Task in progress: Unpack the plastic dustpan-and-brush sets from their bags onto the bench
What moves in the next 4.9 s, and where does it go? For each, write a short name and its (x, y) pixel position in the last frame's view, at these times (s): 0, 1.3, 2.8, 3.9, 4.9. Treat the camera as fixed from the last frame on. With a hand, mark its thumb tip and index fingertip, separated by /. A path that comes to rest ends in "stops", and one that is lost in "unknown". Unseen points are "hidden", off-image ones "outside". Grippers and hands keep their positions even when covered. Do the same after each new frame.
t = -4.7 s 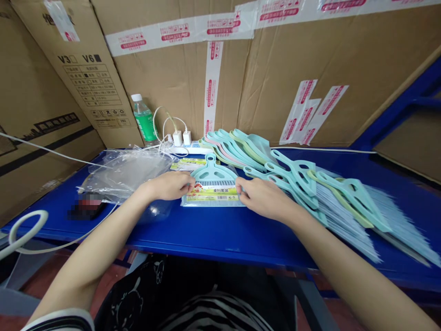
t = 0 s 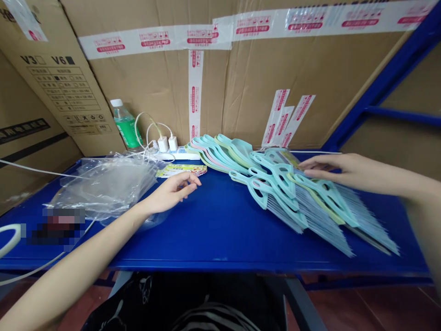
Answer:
teal hand brush with blue bristles: (341, 202) (235, 187) (205, 193) (208, 196) (209, 193)
teal plastic dustpan: (240, 149) (240, 149) (240, 149) (241, 148) (225, 139)
left hand: (199, 187)/(200, 188) (198, 189)/(197, 198) (198, 187)/(193, 191) (230, 158)/(232, 155) (217, 150)/(218, 153)
right hand: (295, 175)/(292, 174) (199, 203)/(196, 205) (224, 206)/(194, 190) (219, 210)/(201, 185) (218, 207)/(206, 185)

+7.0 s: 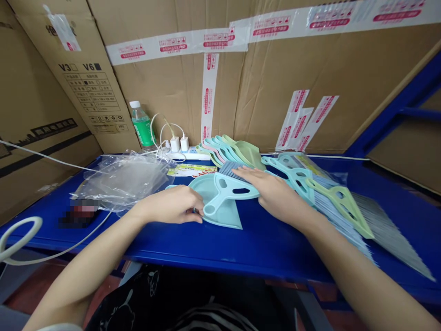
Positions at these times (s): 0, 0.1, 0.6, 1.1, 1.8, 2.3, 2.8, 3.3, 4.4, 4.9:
teal hand brush with blue bristles: (236, 183) (234, 182) (224, 188) (212, 190) (208, 196) (209, 197) stops
left hand: (201, 222)/(195, 223) (205, 226)/(196, 219) (204, 209)/(201, 207) (183, 188)/(187, 189) (183, 191)/(184, 191) (197, 185)/(187, 192) stops
right hand: (262, 193)/(228, 173) (260, 194)/(227, 175) (252, 198)/(220, 182) (239, 200)/(210, 188) (233, 213)/(206, 199) (232, 215)/(210, 203) (233, 216)/(209, 201) (233, 216)/(215, 206) (237, 202)/(237, 207) (237, 197)/(237, 207)

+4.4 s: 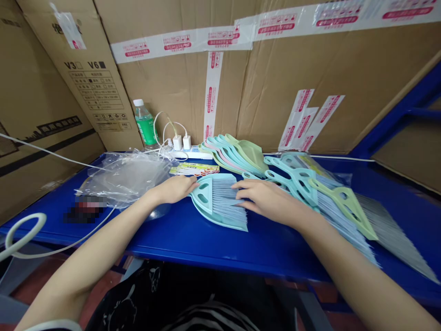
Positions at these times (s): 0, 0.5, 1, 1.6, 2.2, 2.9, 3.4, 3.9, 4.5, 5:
teal hand brush with blue bristles: (212, 198) (212, 199) (213, 199) (213, 200) (215, 203) (216, 203) (218, 204) (218, 205) stops
teal plastic dustpan: (218, 205) (218, 206) (219, 206) (220, 208) (220, 210) (221, 211) (223, 212) stops
left hand: (200, 184)/(192, 192) (199, 185)/(192, 192) (201, 186)/(192, 193) (206, 193)/(190, 195) (206, 195)/(191, 195) (200, 193)/(189, 197) (201, 195)/(189, 198) (201, 196)/(190, 199) (203, 196)/(190, 199) (200, 199)/(189, 202)
right hand: (239, 201)/(239, 206) (239, 196)/(239, 205) (241, 196)/(239, 207) (241, 201)/(241, 208) (242, 201)/(243, 209) (241, 197)/(242, 205) (242, 195)/(241, 203) (246, 193)/(243, 201) (241, 197)/(235, 196) (241, 194)/(242, 201)

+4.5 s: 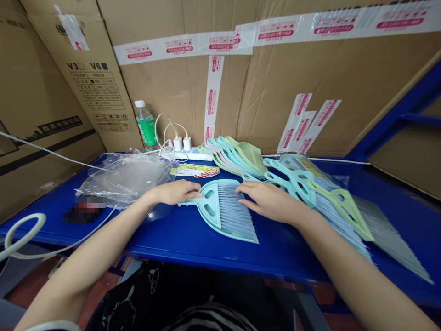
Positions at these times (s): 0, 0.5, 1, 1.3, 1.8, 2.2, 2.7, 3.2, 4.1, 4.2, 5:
left hand: (203, 197)/(191, 200) (201, 199)/(190, 203) (199, 200)/(186, 203) (199, 186)/(190, 189) (199, 186)/(197, 184) stops
right hand: (241, 198)/(235, 197) (241, 196)/(242, 203) stops

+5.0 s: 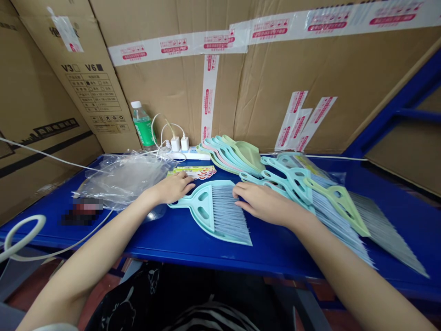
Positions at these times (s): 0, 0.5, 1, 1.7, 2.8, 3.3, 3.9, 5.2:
right hand: (238, 200)/(238, 204) (238, 201)/(238, 204) (239, 201)/(238, 204) (239, 201)/(238, 204) (241, 196)/(242, 203) (245, 193)/(242, 202) (248, 192)/(243, 200) (245, 196)/(239, 201)

